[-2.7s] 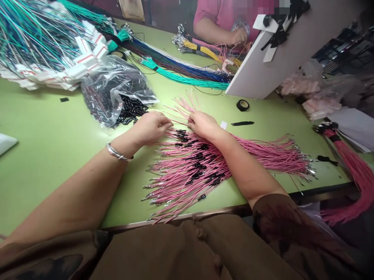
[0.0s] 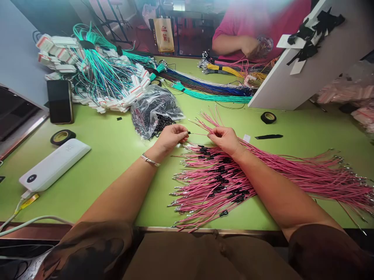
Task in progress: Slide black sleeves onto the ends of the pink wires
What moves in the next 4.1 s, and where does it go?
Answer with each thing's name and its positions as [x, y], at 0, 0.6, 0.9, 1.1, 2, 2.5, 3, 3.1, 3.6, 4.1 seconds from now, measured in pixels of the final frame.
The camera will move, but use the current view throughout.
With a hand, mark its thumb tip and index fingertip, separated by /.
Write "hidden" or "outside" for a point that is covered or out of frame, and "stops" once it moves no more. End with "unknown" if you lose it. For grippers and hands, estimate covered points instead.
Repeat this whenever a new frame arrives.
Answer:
small black sleeve: [188, 132] [190, 134] [194, 137] [202, 140] hidden hidden hidden hidden hidden hidden
small black sleeve: hidden hidden hidden hidden hidden [186, 127] [191, 133] [192, 135] [197, 137] [202, 148]
single pink wire: hidden hidden hidden hidden [204, 135] [202, 134] [201, 136] [201, 137] [202, 137] [197, 149]
left hand: [192, 135]/[188, 134] [192, 136]/[189, 135] [194, 138]/[196, 137] [199, 141]/[203, 141] [172, 131]/[176, 133] [185, 128]/[186, 128] [194, 133]/[191, 132] [196, 134]/[191, 133] [200, 138]/[196, 135] [194, 152]/[196, 148]

